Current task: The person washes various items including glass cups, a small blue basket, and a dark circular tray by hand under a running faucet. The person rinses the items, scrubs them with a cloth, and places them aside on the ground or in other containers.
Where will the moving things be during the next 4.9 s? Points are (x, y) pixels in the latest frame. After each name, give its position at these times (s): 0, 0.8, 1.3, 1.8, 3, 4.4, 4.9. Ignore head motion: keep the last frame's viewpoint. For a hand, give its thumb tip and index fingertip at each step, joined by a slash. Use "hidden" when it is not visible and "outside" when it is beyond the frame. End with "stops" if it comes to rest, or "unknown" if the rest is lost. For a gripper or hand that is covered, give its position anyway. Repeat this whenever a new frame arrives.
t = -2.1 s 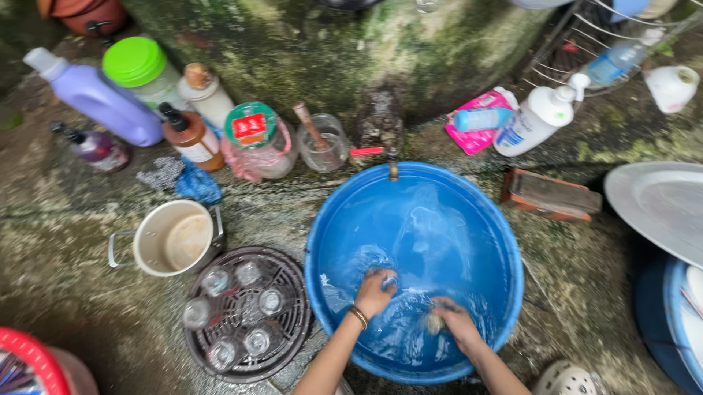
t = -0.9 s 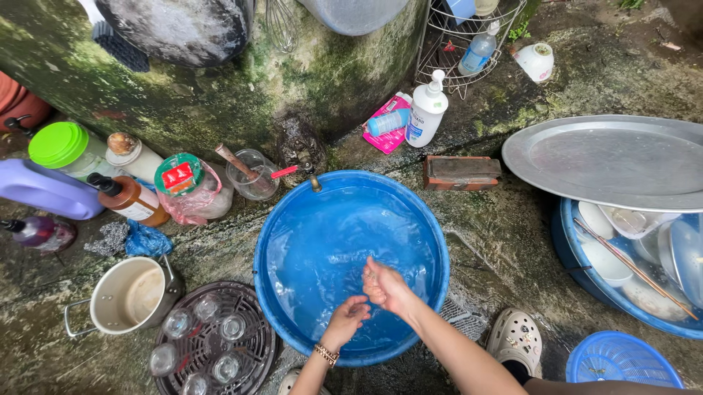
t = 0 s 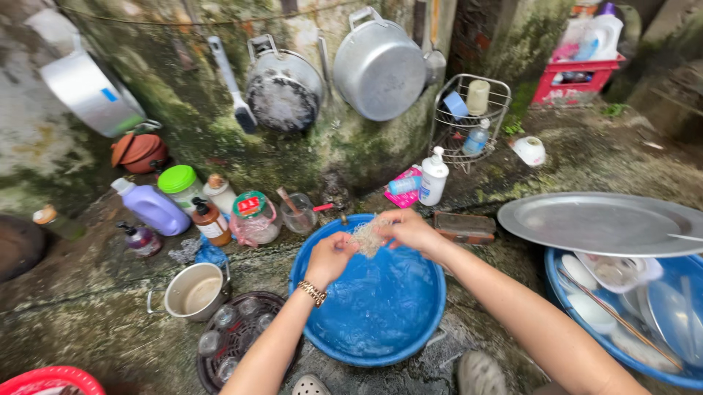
large blue plastic basin: (368, 291) (365, 293) (372, 292) (391, 295) (468, 312) (473, 288) (473, 288)
beige mesh dishcloth: (369, 237) hidden hidden (315, 319) hidden (434, 302) (354, 265)
small blue plastic basket: outside outside outside outside outside outside (552, 317)
left hand: (355, 246)/(351, 244) (307, 277)/(296, 280) (304, 304)/(289, 299) (325, 306)/(312, 290) (400, 318)/(386, 304) (445, 310)/(438, 298) (370, 265)/(364, 265)
right hand: (377, 230)/(373, 229) (419, 260)/(413, 252) (447, 318)/(448, 310) (468, 320)/(467, 315) (557, 356)/(562, 373) outside/(560, 382) (550, 286)/(542, 267)

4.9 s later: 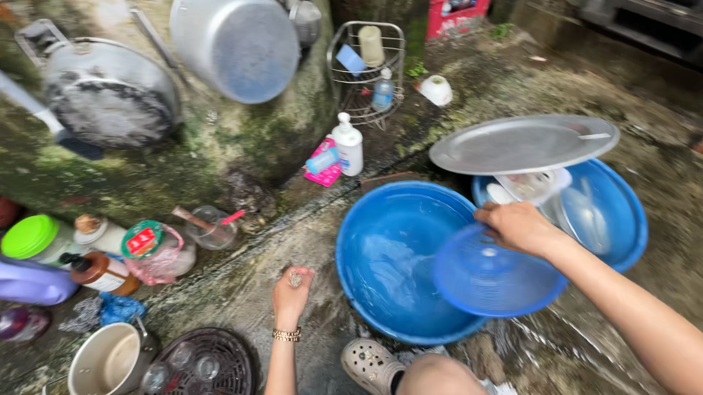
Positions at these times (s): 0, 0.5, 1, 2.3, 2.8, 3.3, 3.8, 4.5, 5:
small blue plastic basket: (500, 270) (314, 288) (287, 249) (294, 250) (303, 229) (291, 261) (302, 258) (301, 278) (276, 282)
red faucet handle: (233, 217) (233, 217) (256, 228) (265, 230) (264, 233) (264, 232) (264, 232) (265, 233) (234, 226)
left hand: (312, 273)/(305, 274) (252, 262)/(247, 235) (270, 232)/(263, 245) (275, 236)/(272, 244) (275, 237)/(270, 245) (274, 237)/(272, 245) (274, 238)/(272, 246) (277, 236)/(274, 246) (228, 242)/(202, 227)
right hand: (490, 236)/(478, 218) (343, 255)/(344, 251) (290, 289)/(288, 276) (323, 286)/(318, 283) (328, 271)/(324, 268) (295, 263)/(298, 261) (326, 233)/(323, 242) (321, 246)/(320, 255) (301, 263)/(304, 266)

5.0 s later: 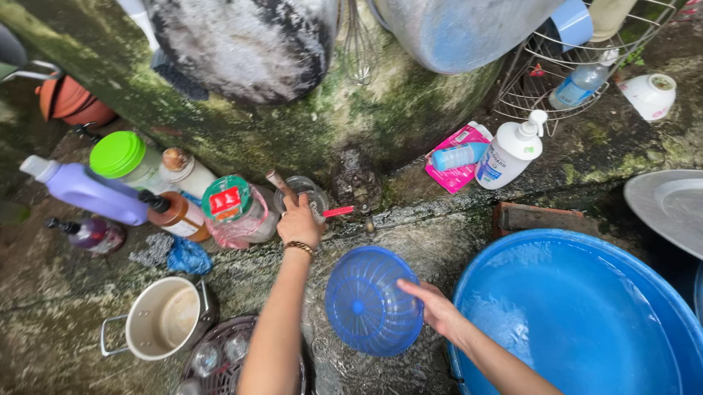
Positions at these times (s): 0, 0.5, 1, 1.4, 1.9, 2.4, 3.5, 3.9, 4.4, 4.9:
beige mesh dishcloth: hidden (217, 309) (276, 341) (285, 344) (290, 341) (284, 340) (223, 347) (201, 365) (136, 308) (190, 324)
small blue plastic basket: (373, 301) (371, 302) (349, 299) outside outside (78, 100) (133, 304) (141, 308) outside outside
left hand: (326, 226)/(302, 198) (237, 295)/(229, 284) (291, 331)/(285, 321) (301, 329)/(292, 319) (303, 333)/(298, 320) (299, 332)/(291, 315) (236, 343)/(205, 337) (174, 346)/(170, 340) (148, 291)/(95, 275) (194, 306)/(194, 288)
right hand: (404, 282)/(400, 281) (386, 294)/(392, 284) (358, 288)/(369, 271) (6, 128)/(72, 45) (30, 41)/(108, 7) (158, 154)/(176, 135) (198, 303)/(174, 295) (194, 261)/(194, 253) (54, 235)/(56, 84) (1, 51)/(128, 7)

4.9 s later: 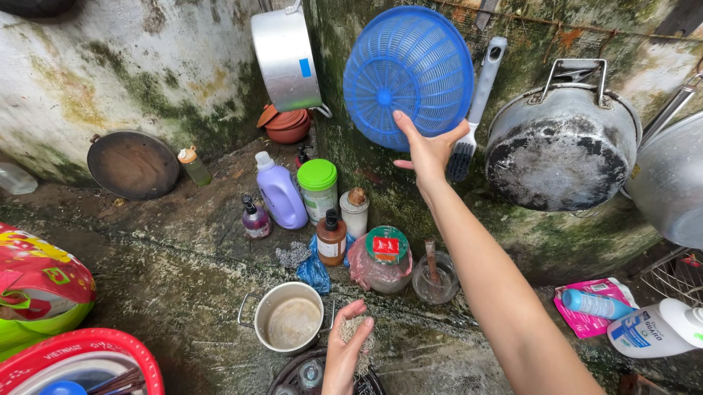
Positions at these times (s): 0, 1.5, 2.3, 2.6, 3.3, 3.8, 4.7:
beige mesh dishcloth: (355, 335) (389, 353) outside (449, 380) outside outside outside
small blue plastic basket: (408, 78) (431, 126) stops
dark round slotted tray: (313, 379) (313, 379) (313, 379) outside outside outside outside
left hand: (370, 322)/(363, 306) (389, 364)/(380, 331) (409, 381)/(410, 369) outside/(297, 384) outside outside outside/(374, 382)
right hand: (397, 115)/(461, 115) (395, 348)/(388, 337) outside/(467, 392) (447, 379)/(440, 371) outside outside outside

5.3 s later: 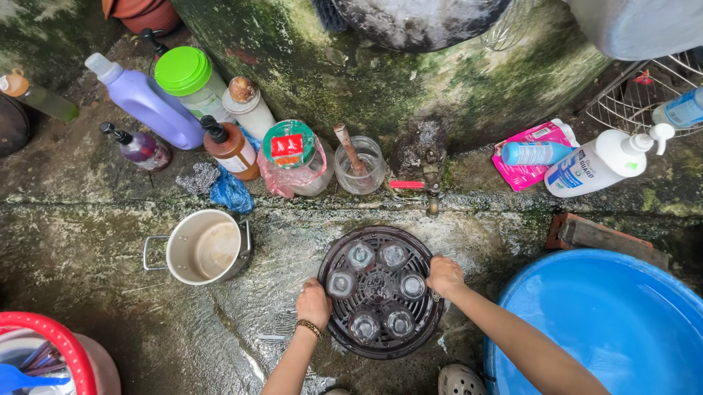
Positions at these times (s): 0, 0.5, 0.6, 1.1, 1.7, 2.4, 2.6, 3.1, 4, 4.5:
beige mesh dishcloth: (435, 292) (437, 291) (437, 291) (439, 281) (444, 285) (443, 282) (444, 281) (457, 302) (432, 282) (437, 284)
clear glass cup: (412, 286) (414, 286) (414, 286) (414, 283) (418, 282) (411, 289) (415, 290) (412, 292) (394, 269) (396, 266)
left hand: (326, 298)/(311, 286) (328, 302)/(311, 290) (328, 302)/(308, 291) (331, 306)/(311, 298) (334, 306)/(314, 303) (331, 321)/(314, 316) (331, 318)/(315, 311) (326, 302)/(315, 286) (325, 314)/(304, 311) (323, 312)/(304, 304)
right hand: (430, 280)/(438, 271) (433, 278)/(442, 265) (436, 278)/(442, 266) (436, 279)/(441, 260) (439, 281)/(445, 261) (440, 289)/(447, 273) (438, 285)/(443, 267) (441, 294)/(452, 284) (424, 283)/(436, 270) (431, 281)/(435, 266)

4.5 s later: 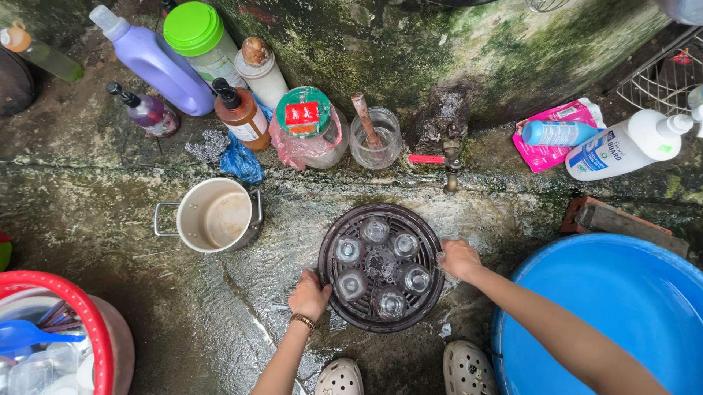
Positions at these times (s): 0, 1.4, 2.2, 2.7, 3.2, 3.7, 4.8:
beige mesh dishcloth: (445, 264) (478, 196) (450, 222) (448, 223) hidden hidden (453, 206)
dark round slotted tray: (381, 268) (396, 244) stops
red faucet handle: (426, 159) (423, 194) stops
clear glass cup: (404, 245) hidden hidden (428, 213) (433, 215) (446, 224) (428, 214)
left hand: (329, 286)/(310, 278) (440, 213)/(426, 205) (440, 218)/(415, 205) (446, 232)/(408, 197) (451, 230)/(432, 206) (457, 236)/(440, 199) (412, 203)/(415, 202)
right hand: (440, 260)/(444, 246) (472, 189)/(468, 183) (449, 207)/(443, 210) (449, 204)/(439, 205) (422, 218)/(420, 222) (430, 200)/(428, 201) (459, 199)/(451, 191)

